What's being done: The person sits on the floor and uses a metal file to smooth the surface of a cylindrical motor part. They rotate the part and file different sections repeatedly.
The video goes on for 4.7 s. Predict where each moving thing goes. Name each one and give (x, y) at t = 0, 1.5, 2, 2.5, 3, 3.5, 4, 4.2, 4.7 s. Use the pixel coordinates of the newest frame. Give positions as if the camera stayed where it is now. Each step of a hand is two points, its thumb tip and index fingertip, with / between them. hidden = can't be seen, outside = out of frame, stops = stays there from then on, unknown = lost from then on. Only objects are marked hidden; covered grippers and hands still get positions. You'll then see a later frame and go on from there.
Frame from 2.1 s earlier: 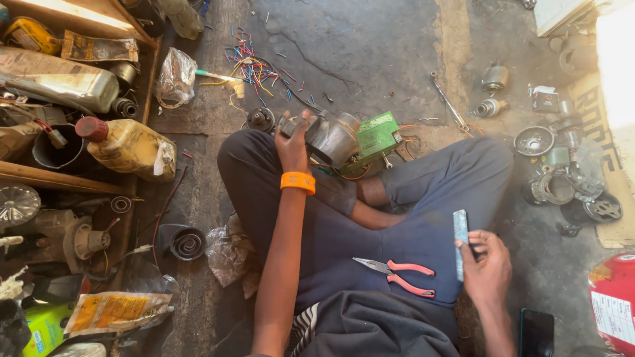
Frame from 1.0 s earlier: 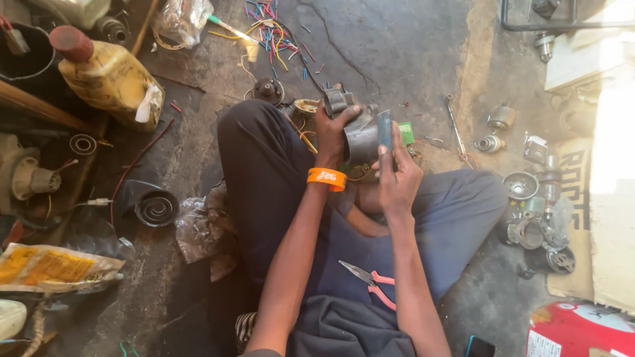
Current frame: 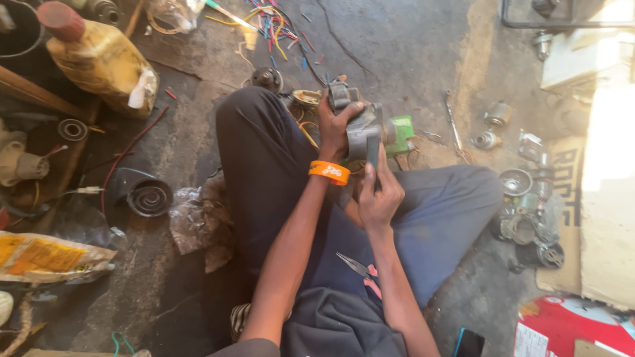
grey metal cylindrical motor housing: (357, 122) (363, 127) (364, 128) (364, 127) (366, 126) (366, 126) (367, 125) (370, 121) (380, 117)
flat dark blue metal file: (373, 162) (390, 150) (373, 162) (390, 194) (419, 168) (438, 143) (440, 141) (446, 157) (444, 159)
left hand: (360, 107)/(348, 81) (362, 108)/(346, 89) (362, 109)/(348, 92) (362, 110)/(348, 92) (364, 108)/(349, 92) (361, 108)/(344, 90) (365, 107)/(348, 89) (367, 103)/(345, 82) (374, 123)/(358, 82)
right hand: (372, 160)/(383, 139) (390, 163)/(394, 143) (378, 165)/(384, 148) (391, 191)/(390, 187) (440, 146)/(425, 143) (403, 140)/(409, 128) (401, 143)/(407, 132) (407, 142)/(410, 134) (415, 142)/(417, 135)

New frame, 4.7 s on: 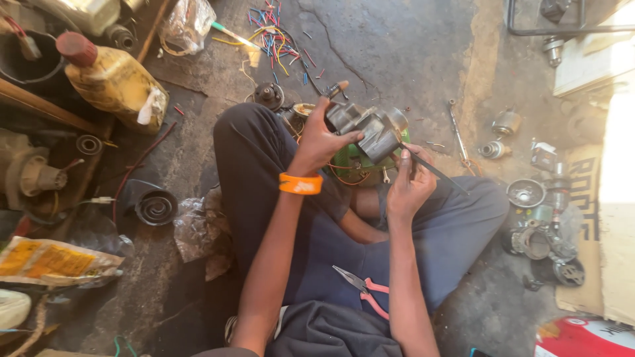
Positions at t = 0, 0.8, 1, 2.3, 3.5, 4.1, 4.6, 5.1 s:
grey metal cylindrical motor housing: (369, 130) (377, 142) (374, 139) (373, 139) (375, 138) stops
flat dark blue metal file: (435, 170) (434, 154) (435, 143) (416, 159) (418, 155) (418, 152) (407, 166) (407, 167)
left hand: (363, 136)/(346, 96) (392, 131)/(348, 128) (392, 127)/(349, 127) stops
right hand: (405, 153)/(407, 146) (402, 152)/(404, 145) (401, 147)/(403, 141) (395, 155)/(395, 147) (393, 150)/(396, 148) (394, 156)/(394, 145) (386, 163)/(386, 151) (387, 164)/(386, 153)

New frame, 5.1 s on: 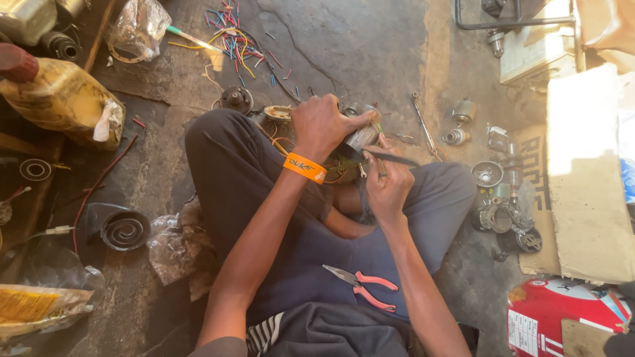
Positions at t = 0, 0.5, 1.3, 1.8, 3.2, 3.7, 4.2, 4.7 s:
flat dark blue metal file: (391, 158) (392, 156) (412, 135) (397, 135) (400, 147) (400, 139) (391, 148) (402, 142)
right hand: (371, 157)/(369, 145) (372, 155)/(372, 143) (381, 138)/(381, 130) (377, 137)/(377, 130) (385, 143)/(383, 133) (381, 141)/(380, 134) stops

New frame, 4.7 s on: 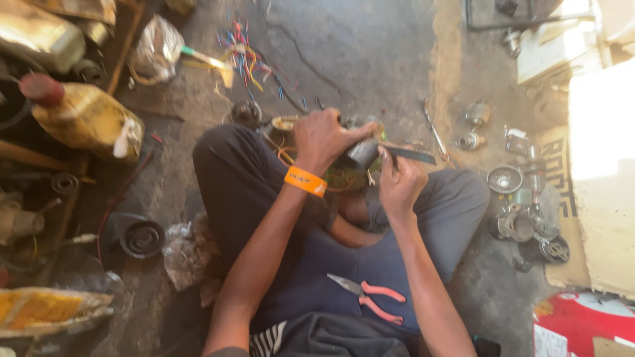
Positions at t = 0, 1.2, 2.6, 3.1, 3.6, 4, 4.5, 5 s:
flat dark blue metal file: (408, 154) (393, 174) (394, 169) (433, 175) (418, 137) (408, 137) (405, 142) (402, 148)
left hand: (374, 130)/(332, 133) (376, 128)/(334, 131) (375, 129)/(332, 134) (367, 126)/(330, 134) (364, 121)/(328, 133) stops
right hand: (383, 154)/(382, 147) (380, 165)/(376, 154) (377, 166)/(373, 158) (398, 181)/(401, 170) (389, 146)/(389, 135) (388, 142)/(386, 133) (387, 147)/(387, 140) (387, 151)/(385, 141)

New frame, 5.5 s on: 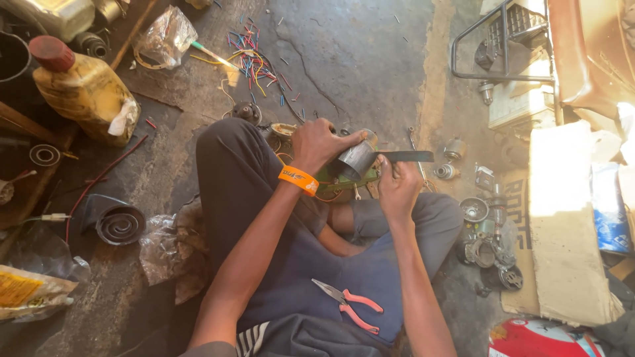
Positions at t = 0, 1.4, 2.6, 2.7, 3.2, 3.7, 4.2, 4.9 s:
flat dark blue metal file: (405, 156) (379, 187) (407, 178) (394, 187) (412, 168) (400, 171) (396, 179) (400, 172)
right hand: (382, 159)/(382, 155) (374, 178)/(373, 171) (380, 178)/(380, 171) (376, 180)/(376, 173) (382, 172)/(382, 165) (372, 175)/(372, 171) stops

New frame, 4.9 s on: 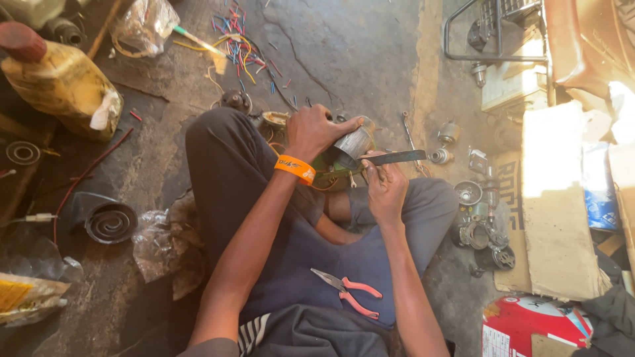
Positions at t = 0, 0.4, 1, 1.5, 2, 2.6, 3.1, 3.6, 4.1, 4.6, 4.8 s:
flat dark blue metal file: (394, 158) (399, 162) (398, 151) (388, 157) (393, 151) (388, 155) (392, 147) (386, 138) (398, 138) (373, 161) (374, 147)
right hand: (368, 165)/(369, 154) (370, 164)/(368, 155) (372, 160)/(371, 154) (368, 163)/(367, 158) (369, 159)/(368, 153) (366, 161)/(366, 154) (369, 158)/(369, 154) (364, 155)/(364, 148) (369, 151)/(370, 149) (368, 157)/(367, 147) (365, 155)/(363, 148)

